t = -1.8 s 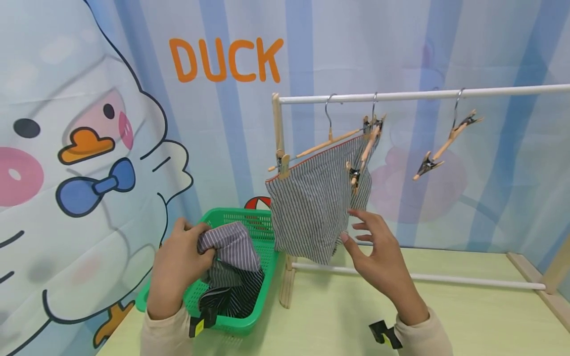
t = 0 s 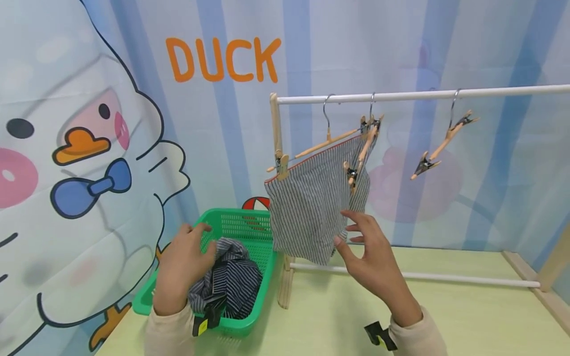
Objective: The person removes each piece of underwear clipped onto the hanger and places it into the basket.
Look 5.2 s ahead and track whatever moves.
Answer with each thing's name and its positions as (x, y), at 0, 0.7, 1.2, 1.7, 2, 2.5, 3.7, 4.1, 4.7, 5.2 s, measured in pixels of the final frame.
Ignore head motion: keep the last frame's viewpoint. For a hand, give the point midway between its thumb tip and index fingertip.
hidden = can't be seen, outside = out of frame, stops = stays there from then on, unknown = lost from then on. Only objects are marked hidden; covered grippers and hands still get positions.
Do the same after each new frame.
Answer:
gray striped underwear with red trim: (314, 202) (314, 202) (314, 202) (314, 202) (314, 202) (314, 202) (296, 219) (296, 220) (298, 221) (302, 222)
left hand: (219, 230) (239, 225) (245, 224) (247, 225) (250, 224) (262, 221) (268, 221) (269, 221) (271, 223) (273, 224)
right hand: (334, 222) (326, 222) (319, 211) (310, 196) (306, 188) (294, 176) (280, 165) (283, 164) (289, 163) (286, 167)

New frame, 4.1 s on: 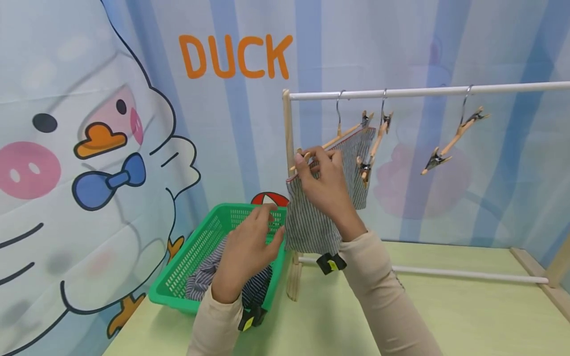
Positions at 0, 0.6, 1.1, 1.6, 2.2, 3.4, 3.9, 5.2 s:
gray striped underwear with red trim: (313, 214) (314, 214) (318, 216) (321, 227) (322, 245) (353, 205) (354, 209) (326, 249)
wooden clip hanger: (339, 139) (341, 137) (343, 129) (344, 138) (343, 156) (342, 176) (343, 182) (340, 189)
left hand: (281, 216) (283, 218) (285, 219) (285, 206) (295, 203) (314, 205) (312, 209) (301, 208)
right hand: (295, 160) (301, 159) (299, 163) (299, 171) (301, 184) (306, 209) (304, 213) (315, 218)

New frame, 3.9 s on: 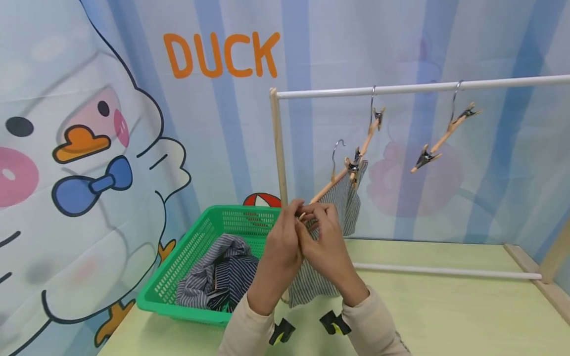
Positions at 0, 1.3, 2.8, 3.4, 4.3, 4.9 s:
gray striped underwear with red trim: (342, 211) (313, 253) (328, 243) (333, 244) (334, 255) (339, 269)
wooden clip hanger: (333, 182) (330, 190) (337, 191) (342, 193) (344, 203) (348, 211)
left hand: (302, 210) (290, 209) (285, 208) (286, 210) (281, 215) (282, 219)
right hand: (294, 214) (304, 219) (377, 194) (395, 188) (407, 186) (412, 193)

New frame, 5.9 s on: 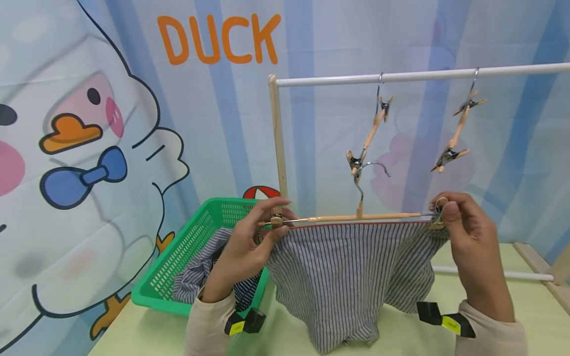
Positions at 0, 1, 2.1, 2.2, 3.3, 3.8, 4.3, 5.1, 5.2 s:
gray striped underwear with red trim: (347, 277) (344, 276) (341, 276) (341, 275) (341, 278) (316, 290) (306, 289) stops
right hand: (425, 200) (415, 197) (412, 198) (412, 199) (413, 201) (414, 202) (413, 196) stops

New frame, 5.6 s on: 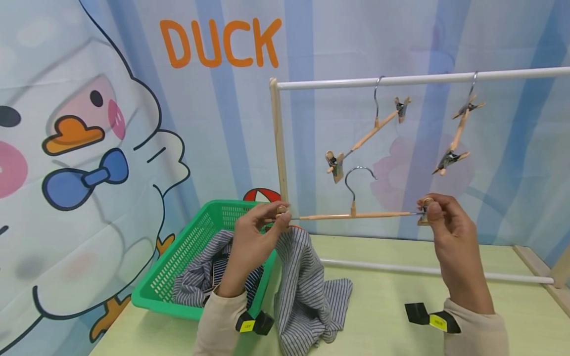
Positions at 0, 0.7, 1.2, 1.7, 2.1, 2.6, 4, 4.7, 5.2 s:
wooden clip hanger: (353, 215) (349, 208) (349, 208) (349, 210) (349, 210) (350, 210) (349, 207) (336, 199) (322, 195)
left hand: (288, 209) (285, 204) (286, 204) (284, 205) (285, 205) (284, 206) (283, 205) (271, 201) (260, 198)

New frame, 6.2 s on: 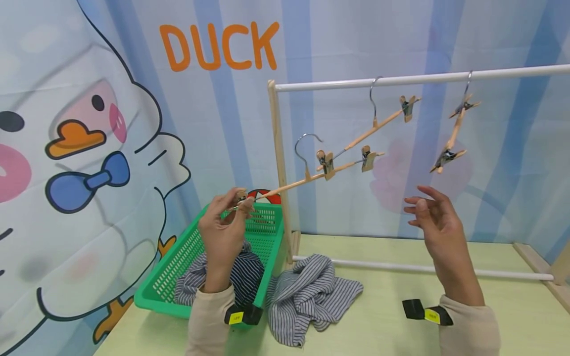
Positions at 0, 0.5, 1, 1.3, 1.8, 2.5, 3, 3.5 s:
wooden clip hanger: (308, 179) (305, 175) (310, 165) (311, 157) (311, 148) (311, 129) (316, 125) (318, 124)
left hand: (251, 194) (253, 193) (258, 184) (258, 174) (258, 164) (262, 148) (268, 143) (272, 141)
right hand: (405, 194) (391, 195) (381, 200) (373, 202) (363, 209) (357, 210) stops

